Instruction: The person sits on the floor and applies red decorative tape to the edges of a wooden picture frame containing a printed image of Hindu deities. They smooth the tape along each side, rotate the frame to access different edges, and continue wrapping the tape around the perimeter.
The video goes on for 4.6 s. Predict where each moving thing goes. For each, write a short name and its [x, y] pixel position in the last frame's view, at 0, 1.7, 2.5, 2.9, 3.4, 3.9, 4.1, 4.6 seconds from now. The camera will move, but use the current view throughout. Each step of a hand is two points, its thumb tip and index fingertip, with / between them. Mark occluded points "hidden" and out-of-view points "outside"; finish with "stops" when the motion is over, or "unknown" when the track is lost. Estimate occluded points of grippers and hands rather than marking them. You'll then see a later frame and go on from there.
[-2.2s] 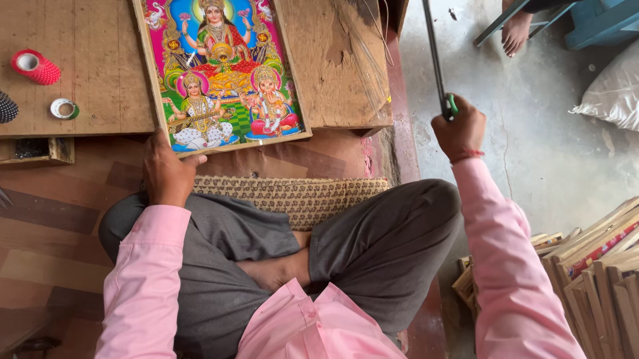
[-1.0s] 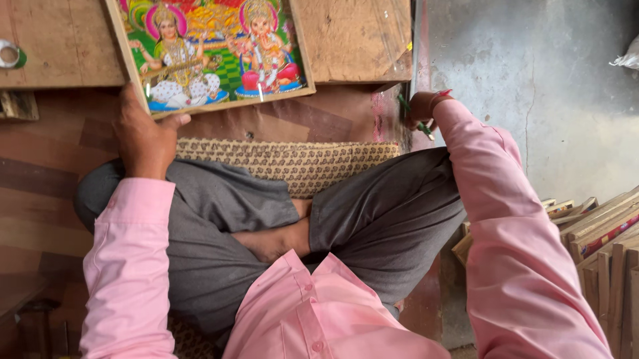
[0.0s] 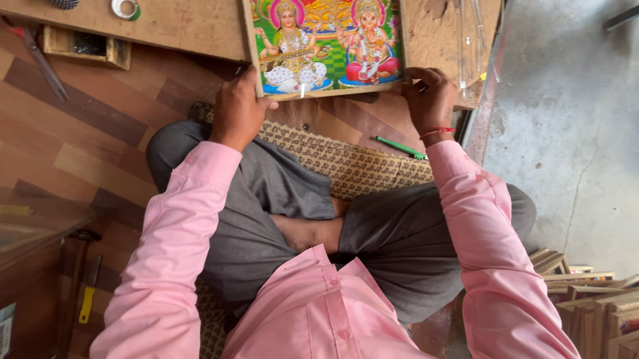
wooden framed deity picture: [324, 35] [334, 31] [335, 34] [335, 38] [331, 37] [333, 33] [326, 25] [325, 15]
left hand: [275, 102]/[261, 74] outside [264, 107]/[240, 50] [264, 108]/[241, 53] [263, 106]/[237, 47] [257, 103]/[229, 46] [245, 83]/[229, 66] [244, 75]/[233, 62]
right hand: [405, 84]/[406, 72] [366, 91]/[361, 89] [358, 103]/[359, 98] [374, 87]/[371, 91] [367, 86]/[363, 92] [346, 120]/[351, 116] [391, 90]/[396, 90] [422, 83]/[427, 67]

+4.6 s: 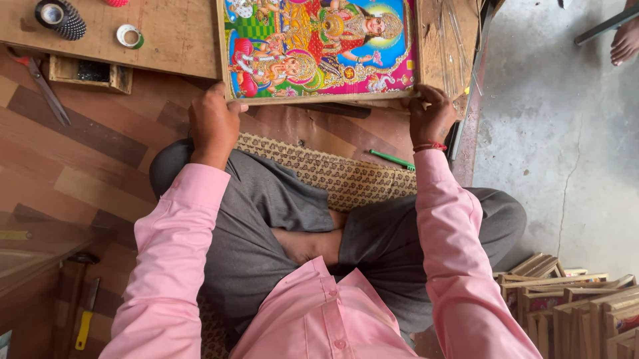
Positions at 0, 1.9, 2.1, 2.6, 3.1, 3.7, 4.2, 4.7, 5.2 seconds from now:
red polka-dot tape roll: [117, 2] outside outside [342, 139] [341, 138] [342, 141] [341, 140] [342, 141] [219, 109]
left hand: [243, 102]/[232, 91] outside [207, 17]/[196, 23] [328, 144]/[329, 132] [330, 151]/[331, 137] [335, 157]/[331, 143] [336, 155]/[330, 141] [345, 156]/[336, 140] [235, 117]/[202, 118]
right hand: [414, 99]/[417, 84] [338, 178]/[340, 163] [332, 171]/[336, 157] [347, 149]/[345, 145] [364, 142]/[353, 136] [349, 145]/[346, 134] [351, 143]/[349, 140] [349, 137]/[350, 139] [422, 108]/[422, 112]

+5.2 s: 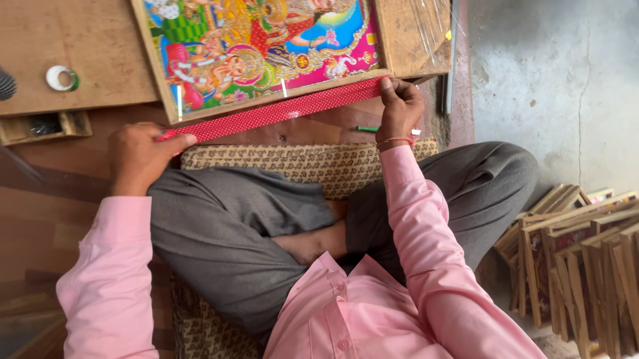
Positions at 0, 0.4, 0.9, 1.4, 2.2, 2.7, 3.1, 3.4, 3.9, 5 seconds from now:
red polka-dot tape roll: [163, 138] [148, 138] [151, 138] [151, 140] [153, 136] [151, 132] [152, 133] [156, 137] [154, 135] [158, 132]
left hand: [189, 138]/[155, 147] [176, 133]/[161, 121] [176, 133]/[166, 120] [176, 135]/[167, 121] [176, 129]/[162, 121] [174, 123]/[164, 117] [174, 123]/[167, 118] [173, 124]/[170, 120] [170, 122]/[166, 117] [173, 116]/[168, 113]
right hand: [389, 79]/[389, 83] [386, 77]/[386, 84] [387, 77]/[386, 84] [385, 77]/[385, 83] [388, 74]/[392, 84] [389, 75]/[393, 85] [389, 75]/[393, 86] [388, 76]/[396, 84] [389, 78]/[391, 72] [240, 140]/[233, 90]

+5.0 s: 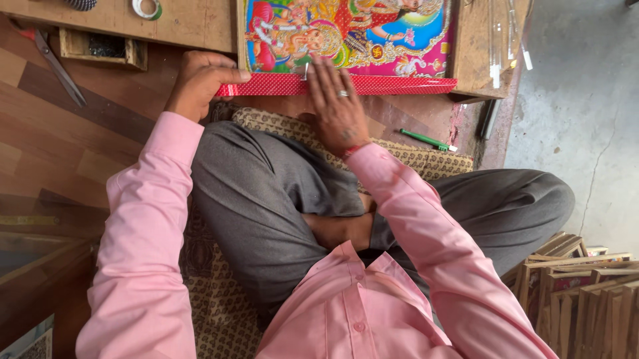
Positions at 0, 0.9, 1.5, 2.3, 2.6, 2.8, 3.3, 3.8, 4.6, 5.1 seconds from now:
wooden framed deity picture: [347, 32] outside outside [352, 6] [344, 14] [338, 11] outside [338, 16] [339, 23] [347, 16]
red polka-dot tape roll: [226, 88] [240, 84] [249, 88] [253, 87] [252, 88] [251, 87] hidden hidden hidden hidden
left hand: [245, 75]/[240, 71] [249, 78]/[242, 41] [260, 80]/[254, 49] [263, 85]/[255, 50] [264, 87]/[253, 51] [258, 85]/[249, 55] [275, 77]/[257, 46] [276, 89]/[258, 58] [278, 89]/[260, 57] [271, 88]/[256, 57]
right hand: [301, 115]/[312, 64] [435, 73]/[444, 72] [428, 85]/[449, 54] [422, 93]/[445, 53] [427, 87]/[441, 52] [434, 83]/[439, 51] [344, 80]/[365, 18] [336, 97]/[351, 34] [287, 90]/[301, 28] [416, 92]/[428, 42]

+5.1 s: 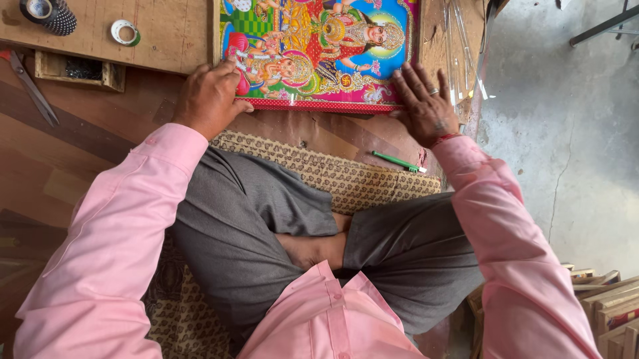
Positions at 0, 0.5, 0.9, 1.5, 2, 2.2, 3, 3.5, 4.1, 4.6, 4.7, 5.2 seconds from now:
wooden framed deity picture: [316, 45] [325, 11] [328, 12] [344, 46] [363, 49] outside [306, 79] [332, 90] [330, 80] [339, 92] [333, 86] [344, 91]
red polka-dot tape roll: hidden [226, 91] [227, 84] [269, 149] [307, 192] [380, 210] [464, 158] [539, 112] [514, 95] [521, 112] [521, 108] [502, 102]
left hand: [248, 111]/[234, 83] [243, 56]/[224, 46] [242, 66]/[221, 62] [280, 95]/[283, 85] [273, 103]/[248, 91] [269, 61]/[194, 8] [290, 107]/[267, 84] [330, 110]/[319, 108] [337, 111]/[330, 107] [208, 37]/[205, 32] [221, 33]/[220, 33] [208, 25]/[216, 35]
right hand: [384, 114]/[391, 70] [392, 111]/[414, 92] [357, 108]/[345, 106] [388, 102]/[383, 92] [405, 105]/[412, 88] [432, 98]/[439, 69] [393, 131]/[384, 95] [388, 104]/[371, 76] [372, 91]/[360, 66] [375, 87]/[363, 55] [374, 86]/[362, 48] [277, 93]/[262, 66]

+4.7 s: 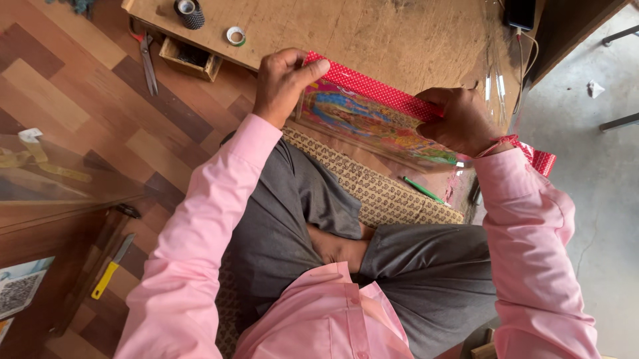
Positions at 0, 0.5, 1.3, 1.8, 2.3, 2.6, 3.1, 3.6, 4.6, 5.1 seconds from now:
wooden framed deity picture: [389, 120] [400, 122] [411, 126] [410, 131] [403, 134] [414, 127] [392, 129] [389, 125] [422, 127] [417, 117]
red polka-dot tape roll: [542, 163] [528, 151] [526, 145] [544, 161] [548, 172] [546, 167] [523, 170] [527, 173] [550, 177] [561, 169]
left hand: [322, 61]/[318, 62] [313, 55]/[314, 63] [333, 90]/[346, 68] [360, 102]/[378, 79] [423, 124]/[432, 119] [439, 136]/[455, 117] [518, 171]/[521, 158] [518, 162]/[515, 158] [399, 118]/[420, 92] [421, 122]/[451, 104]
right hand: [421, 129]/[417, 99] [347, 113]/[345, 89] [350, 92]/[356, 79] [385, 119]/[406, 92] [435, 141]/[444, 124] [555, 162]/[573, 158] [534, 164]/[528, 159] [528, 164]/[532, 164] [470, 152]/[500, 132] [445, 135]/[464, 107]

